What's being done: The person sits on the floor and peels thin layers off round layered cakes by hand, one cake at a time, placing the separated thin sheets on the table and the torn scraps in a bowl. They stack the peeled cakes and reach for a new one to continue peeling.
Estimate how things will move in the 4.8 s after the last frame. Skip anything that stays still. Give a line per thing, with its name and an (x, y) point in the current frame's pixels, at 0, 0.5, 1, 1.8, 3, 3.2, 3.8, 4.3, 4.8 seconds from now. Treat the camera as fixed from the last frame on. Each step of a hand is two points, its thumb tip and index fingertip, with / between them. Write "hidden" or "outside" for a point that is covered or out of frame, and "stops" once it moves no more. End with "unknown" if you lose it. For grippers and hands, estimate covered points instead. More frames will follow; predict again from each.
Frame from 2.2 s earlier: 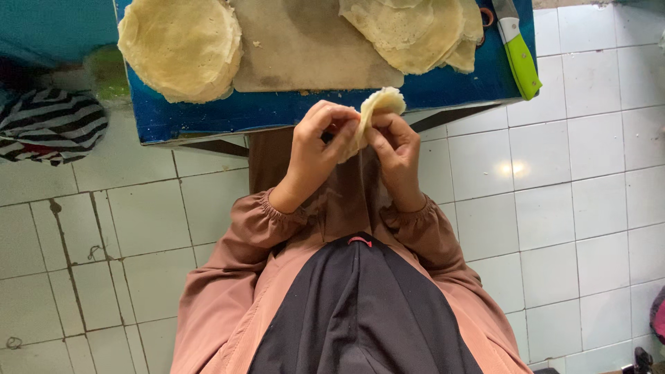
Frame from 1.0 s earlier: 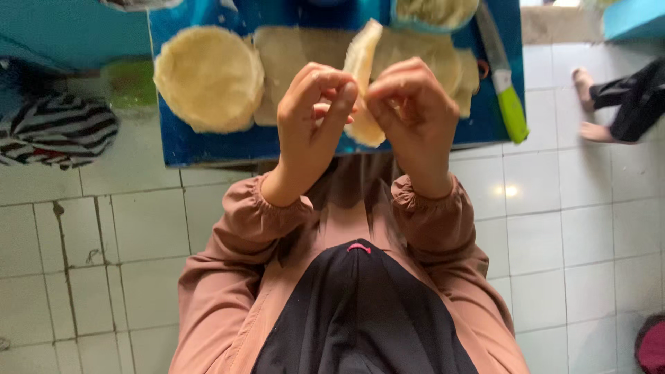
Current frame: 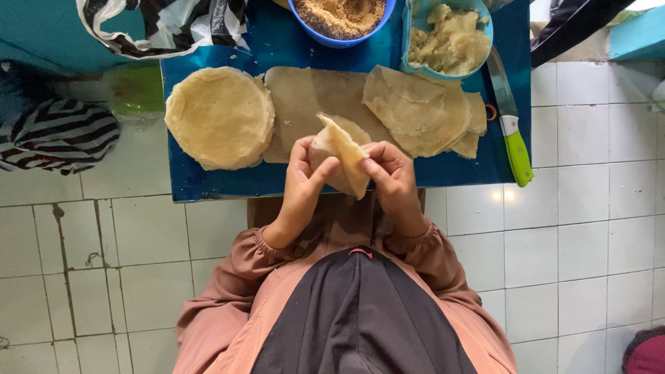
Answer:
bunch of thin pastry sheets: (343, 154) (356, 157) (408, 128) (418, 84) (412, 90) (422, 91) (355, 136) (360, 140) (432, 118)
thin round pastry sheet: hidden (323, 165) (265, 149) (229, 107) (217, 101) (217, 112) stops
left hand: (328, 160)/(326, 145) (324, 157)/(327, 153) (229, 142)/(234, 130) (197, 78)/(191, 65) (262, 114)/(256, 112) (276, 129)/(273, 125) (350, 154)/(343, 147) (338, 156)/(340, 140) (263, 129)/(265, 123)
right hand: (365, 159)/(362, 155) (378, 147)/(372, 148) (452, 125)/(438, 107) (429, 92)/(428, 86) (423, 102)/(421, 95) (427, 108)/(424, 107) (367, 153)/(361, 151) (382, 143)/(379, 138) (446, 113)/(444, 94)

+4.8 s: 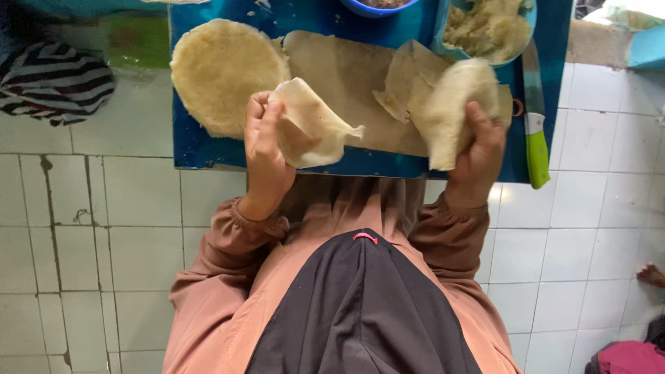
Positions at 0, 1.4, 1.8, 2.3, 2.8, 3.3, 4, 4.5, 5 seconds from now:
bunch of thin pastry sheets: (455, 109) (458, 103) (452, 107) (369, 108) (367, 112) (370, 113) (372, 127) (380, 138) (401, 133)
thin round pastry sheet: (310, 125) (242, 78) (243, 85) stops
left hand: (277, 102)/(279, 96) (211, 48)/(201, 19) (261, 94)/(252, 60) (348, 137)/(353, 120) (347, 139)/(353, 130) (354, 149)/(353, 142) (356, 139)/(356, 134) (351, 151)/(350, 147) (344, 128)/(345, 116)
right hand: (471, 105)/(471, 85) (472, 102)/(478, 79) (453, 109)/(464, 90) (359, 150)/(364, 131) (364, 146)/(366, 142) (372, 145)/(374, 134) (381, 143)/(380, 140) (383, 136)/(384, 128) (425, 125)/(423, 122)

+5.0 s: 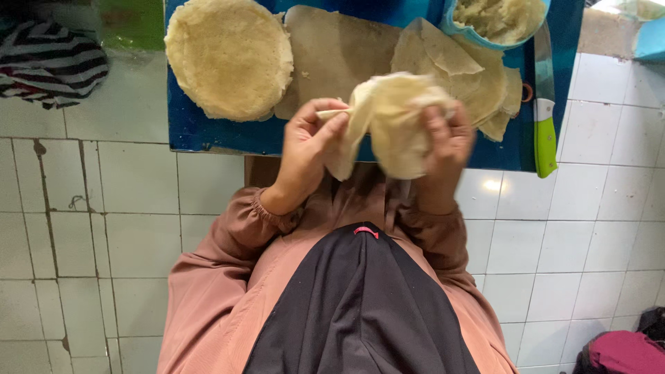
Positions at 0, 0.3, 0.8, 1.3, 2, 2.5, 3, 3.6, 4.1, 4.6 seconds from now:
bunch of thin pastry sheets: (403, 119) (437, 115) (433, 120) (408, 110) (371, 107) (364, 120) (369, 128) (400, 137) (406, 137) (408, 135)
thin round pastry sheet: (346, 135) (289, 73) (240, 59) (232, 59) (232, 59) (232, 59) (232, 59) (232, 59) hidden hidden
thin round pastry sheet: hidden hidden hidden hidden hidden hidden hidden (285, 119) (239, 62) (241, 63)
left hand: (344, 113)/(345, 100) (283, 64)/(290, 46) (210, 26)/(197, 10) (345, 125)/(348, 110) (355, 134)/(354, 120) (340, 127)/(346, 121) (335, 130)/(342, 127) (259, 89)/(260, 88) (214, 8)/(207, 14) (191, 6)/outside
right hand: (429, 111)/(427, 108) (477, 101)/(480, 84) (469, 107)/(472, 92) (406, 118)/(409, 118) (362, 135)/(367, 124) (379, 128)/(380, 126) (388, 123)/(386, 112) (423, 114)/(421, 104) (433, 116)/(432, 106) (439, 112)/(438, 104)

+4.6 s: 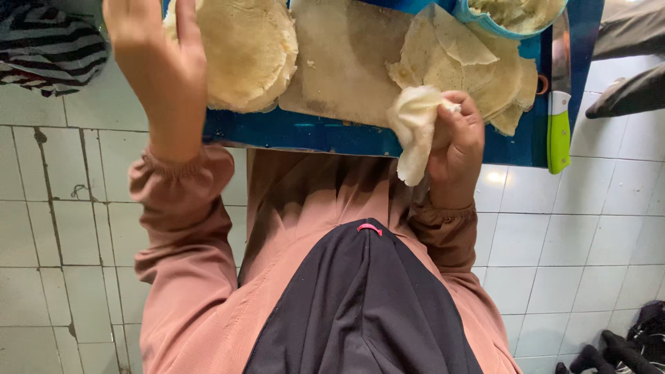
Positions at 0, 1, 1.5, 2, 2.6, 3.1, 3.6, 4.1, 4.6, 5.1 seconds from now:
bunch of thin pastry sheets: (416, 127) (249, 48) (227, 43) (229, 45) (229, 45) (229, 45) hidden hidden hidden hidden
torn thin pastry sheet: (445, 44) (445, 44) (445, 44) (438, 47) (372, 87) outside (229, 38) stops
layered round pastry stack: (483, 81) (483, 81) (483, 81) (483, 81) (483, 81) (483, 81) (483, 81) (472, 71) (413, 87) (408, 96)
left hand: outside (219, 47)/(219, 48) (182, 25)/(167, 14) (292, 78)/(293, 60) (348, 82)/(345, 78) unknown
right hand: (449, 103)/(448, 94) (285, 45)/(288, 40) (266, 16)/outside (411, 78)/(416, 72) (403, 55)/(400, 50) (307, 8)/outside (270, 83)/(265, 78) (420, 103)/(434, 88) (391, 129)/(395, 118) (406, 94)/(406, 92)

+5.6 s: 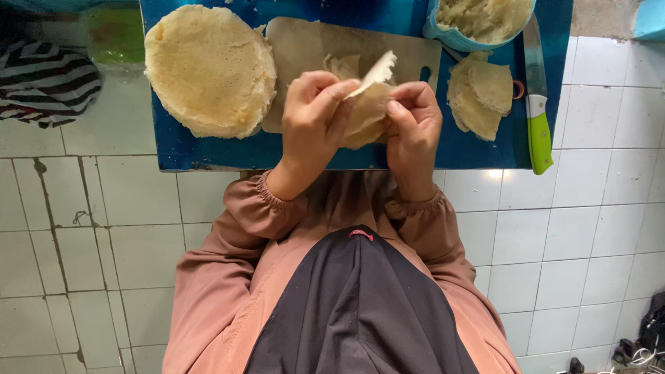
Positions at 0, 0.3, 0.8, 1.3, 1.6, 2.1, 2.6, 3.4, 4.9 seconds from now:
layered round pastry stack: (366, 104) (358, 107) (355, 106) (347, 108) (344, 102) (326, 96) (387, 88) (387, 88) (369, 99)
thin round pastry sheet: hidden hidden hidden hidden hidden (435, 94) (506, 37) (247, 77) (200, 78)
left hand: (349, 100)/(352, 84) (344, 92)/(351, 84) (342, 93)/(336, 70) (340, 88)/(344, 83) (304, 73)/(316, 73) (269, 73)/(283, 68) (342, 82)/(366, 54) (209, 81)/(212, 78) (351, 120)/(360, 111)
right hand: (395, 103)/(396, 94) (381, 95)/(377, 88) (396, 94)/(392, 91) (363, 98)/(365, 81) (400, 81)/(392, 75) (487, 90)/(478, 76) (480, 81)/(507, 58) (270, 61)/(269, 60) (364, 143)/(369, 127)

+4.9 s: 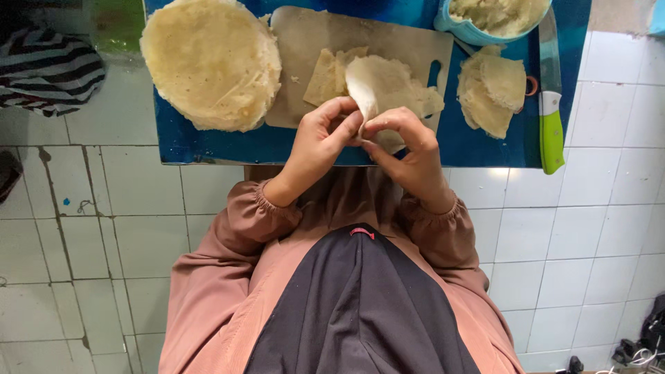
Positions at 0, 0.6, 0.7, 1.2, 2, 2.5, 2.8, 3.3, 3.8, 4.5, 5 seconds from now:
layered round pastry stack: (379, 93) (406, 105) (413, 108) (383, 110) (373, 114) (382, 195) (368, 218) (367, 227) (363, 226) (361, 209) (362, 205)
left hand: (359, 114)/(368, 105) (359, 123)/(353, 85) (361, 126)/(357, 83) (356, 128)/(354, 107) (350, 126)/(348, 104) (379, 202)/(374, 186) (364, 210)/(359, 198) (360, 210)/(358, 197) (359, 210)/(355, 206) (354, 205)/(353, 201) (355, 209)/(349, 202)
right hand: (372, 139)/(377, 123) (428, 132)/(419, 127) (449, 130)/(439, 112) (416, 115)/(428, 104) (374, 168)/(394, 150) (404, 192)/(392, 187) (383, 215)/(380, 209) (380, 205)/(375, 204) (366, 218)/(374, 207) (369, 204)/(374, 197) (367, 199)/(373, 193)

